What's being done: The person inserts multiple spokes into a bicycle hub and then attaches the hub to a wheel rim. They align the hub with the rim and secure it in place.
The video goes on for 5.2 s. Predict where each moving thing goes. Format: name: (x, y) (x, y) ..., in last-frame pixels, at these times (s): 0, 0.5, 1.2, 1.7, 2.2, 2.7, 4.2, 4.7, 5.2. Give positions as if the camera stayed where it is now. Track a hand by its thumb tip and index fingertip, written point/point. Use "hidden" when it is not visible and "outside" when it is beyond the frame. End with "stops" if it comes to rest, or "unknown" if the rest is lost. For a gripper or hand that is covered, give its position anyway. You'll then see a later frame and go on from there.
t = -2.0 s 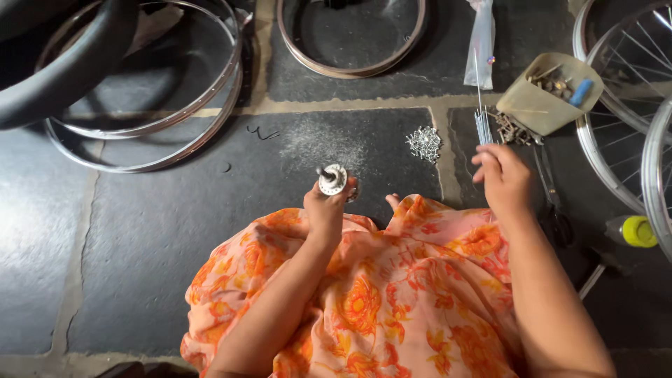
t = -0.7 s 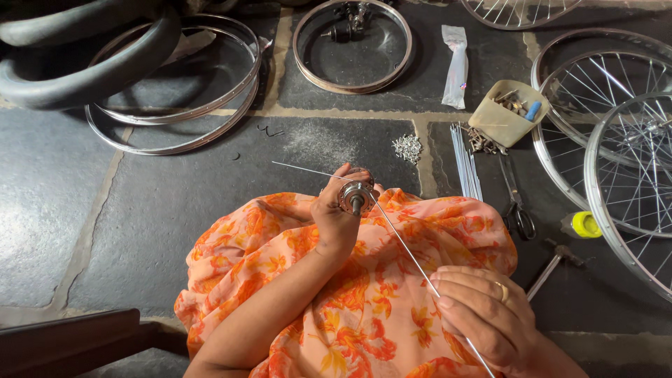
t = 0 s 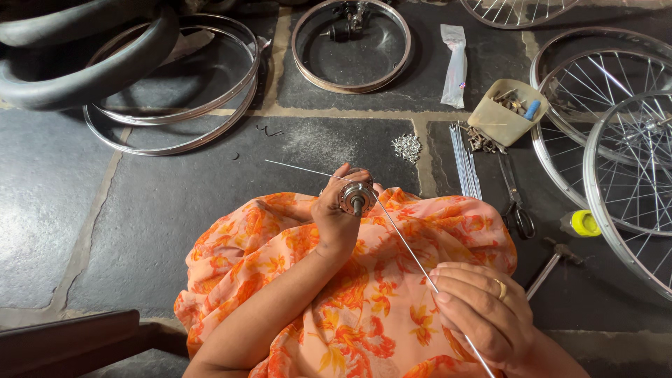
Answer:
metal bicycle hub: (356, 196) (362, 220) (319, 240) (303, 224) (327, 210) (304, 241) (334, 233) (348, 240) (346, 241)
silver wheel spoke: (430, 281) (400, 279) hidden hidden hidden hidden hidden hidden hidden
silver wheel spoke: hidden hidden hidden hidden hidden hidden (459, 310) (429, 339) (421, 343)
left hand: (371, 189)/(366, 177) (371, 208)/(361, 192) (338, 246)/(327, 218) (319, 230)/(317, 205) (327, 199)/(335, 199) (304, 253)/(313, 207) (343, 236)/(338, 218) (351, 239)/(350, 224) (349, 238)/(347, 222)
right hand: (435, 302)/(446, 295) (388, 248)/(384, 227) (393, 247)/(388, 238) (447, 222)/(438, 217) (370, 255)/(371, 242) (480, 215)/(483, 208) (477, 334)/(472, 317) (440, 364)/(436, 346) (431, 373)/(427, 355)

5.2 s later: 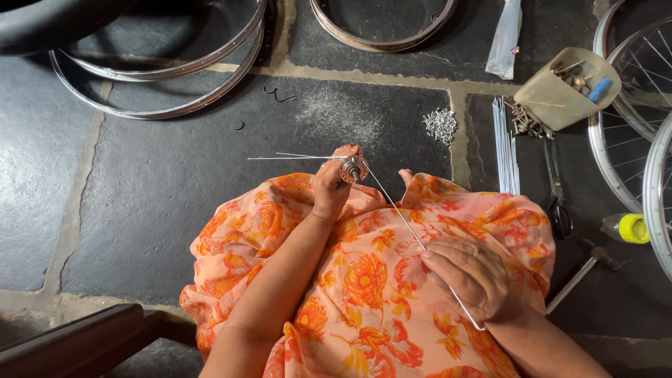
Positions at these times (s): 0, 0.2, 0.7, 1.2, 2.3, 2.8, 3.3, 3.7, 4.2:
metal bicycle hub: (353, 169) (351, 168) (350, 169) (349, 169) (318, 182) (323, 163) (329, 146) (348, 111) (336, 82)
silver wheel spoke: (423, 247) (417, 245) (407, 246) (367, 202) hidden hidden hidden hidden hidden
silver wheel spoke: hidden hidden hidden hidden hidden (511, 119) (496, 183) (578, 178) hidden
left hand: (356, 167)/(355, 149) (354, 167)/(353, 149) (351, 167)/(351, 150) (350, 168)/(351, 147) (324, 188)/(323, 178) (332, 168)/(328, 157) (341, 145)/(337, 128) (367, 119)/(370, 91) (358, 87)/(351, 74)
right hand: (430, 271)/(428, 256) (422, 269)/(421, 252) (408, 270)/(411, 252) (373, 228)/(368, 210) (494, 185)/(499, 182) (507, 146)/(497, 134) (480, 170)/(484, 163) (582, 165)/(568, 159) (524, 274)/(521, 249)

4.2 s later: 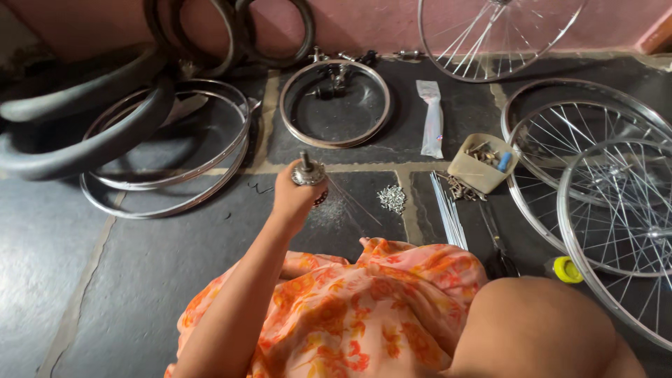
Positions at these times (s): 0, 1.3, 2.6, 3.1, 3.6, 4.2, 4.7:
metal bicycle hub: (310, 178) (339, 204) (330, 218) (303, 233) (323, 227) (338, 230) (347, 234)
silver wheel spoke: hidden hidden hidden hidden hidden (489, 225) (498, 278)
left hand: (327, 181)/(320, 171) (348, 216)/(342, 195) (335, 236)/(332, 209) (313, 245)/(312, 225) (332, 237)/(333, 226) (352, 241)/(347, 228) (356, 244)/(349, 228)
right hand: (424, 308)/(423, 290) (482, 211)/(494, 207) (422, 174)/(420, 156) (449, 261)/(459, 254) (469, 246)/(475, 243) (524, 258)/(519, 247) (621, 306)/(575, 286)

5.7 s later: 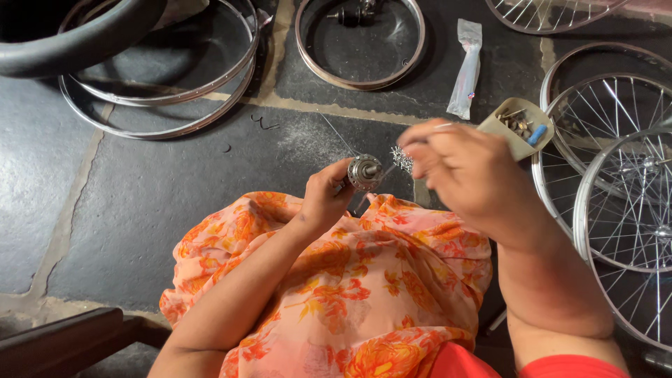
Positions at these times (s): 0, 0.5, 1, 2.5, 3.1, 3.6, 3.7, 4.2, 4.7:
metal bicycle hub: (363, 172) (337, 166) (319, 159) (343, 144) (350, 150) (343, 155) (345, 157) (350, 161) (357, 152)
silver wheel spoke: hidden hidden hidden (505, 174) (486, 149) (351, 177) (349, 184) (355, 186) (362, 182)
left hand: (357, 183)/(364, 166) (334, 181)/(341, 155) (312, 197)/(313, 150) (331, 176)/(343, 134) (333, 181)/(349, 140) (328, 187)/(342, 146) (330, 191)/(344, 150) (331, 192)/(347, 150) (337, 184)/(355, 142)
right hand: (414, 146)/(406, 141) (456, 167)/(456, 166) (451, 217)/(456, 221) (616, 180)/(590, 200) (541, 133)/(523, 137) (413, 179)/(423, 125) (395, 203)/(400, 154) (364, 184)/(361, 172) (367, 172)/(368, 166)

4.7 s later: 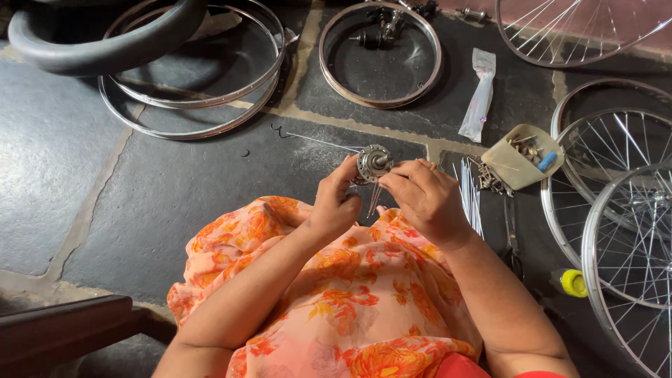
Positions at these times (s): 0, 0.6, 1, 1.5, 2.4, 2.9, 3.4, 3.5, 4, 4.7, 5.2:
metal bicycle hub: (373, 164) (375, 163) (362, 160) (361, 159) (335, 156) (357, 156) (372, 158) (373, 158) (375, 160) (378, 161) (354, 159)
silver wheel spoke: (377, 192) (390, 166) (438, 100) (381, 147) hidden hidden hidden hidden hidden hidden hidden
silver wheel spoke: hidden hidden hidden hidden hidden (501, 172) (553, 173) (565, 190) (534, 163) (407, 151) hidden
left hand: (350, 194)/(372, 154) (365, 194)/(374, 155) (352, 187)/(364, 150) (347, 190)/(365, 153) (344, 216)/(322, 160) (365, 220)/(344, 158) (374, 218)/(361, 145) (375, 219)/(362, 145) (374, 220)/(364, 147) (377, 221)/(371, 149) (356, 224)/(343, 152)
right hand: (382, 183)/(385, 177) (405, 146)/(412, 145) (520, 37)/(537, 41) (403, 95)/(412, 95) (459, 239)/(469, 239) (508, 218)/(502, 208) (638, 231)/(624, 206) (657, 224)/(637, 201) (664, 152)/(616, 159) (431, 136)/(427, 116) (471, 216)/(480, 213)

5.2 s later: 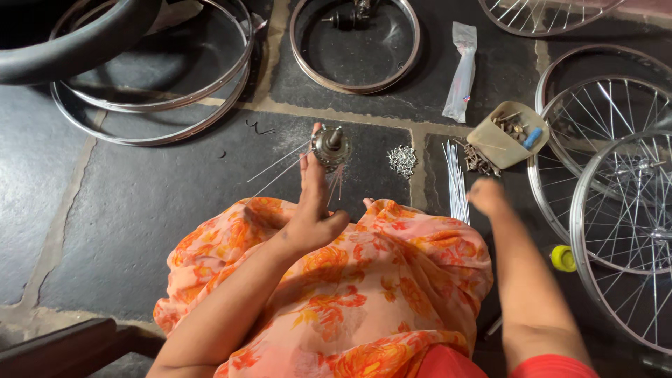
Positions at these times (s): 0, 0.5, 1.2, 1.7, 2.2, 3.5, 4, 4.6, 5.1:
metal bicycle hub: (331, 146) (315, 150) (348, 128) (356, 138) (357, 133) (381, 134) (353, 149) (346, 145) (356, 150)
silver wheel spoke: hidden hidden (561, 151) (524, 223) (518, 211) (490, 100) hidden hidden hidden
left hand: (339, 212)/(318, 139) (325, 215)/(300, 153) (356, 191)/(336, 115) (358, 205)/(344, 124) (355, 205)/(349, 120) (367, 201)/(368, 119) (354, 213)/(347, 138) (356, 203)/(340, 134) (364, 208)/(351, 141)
right hand: (457, 192)/(465, 188) (451, 220)/(456, 219) (654, 180)/(624, 181) outside/(606, 272) outside/(624, 273) (598, 12)/outside (452, 139)/(463, 103) (446, 208)/(457, 208) (493, 189)/(494, 192)

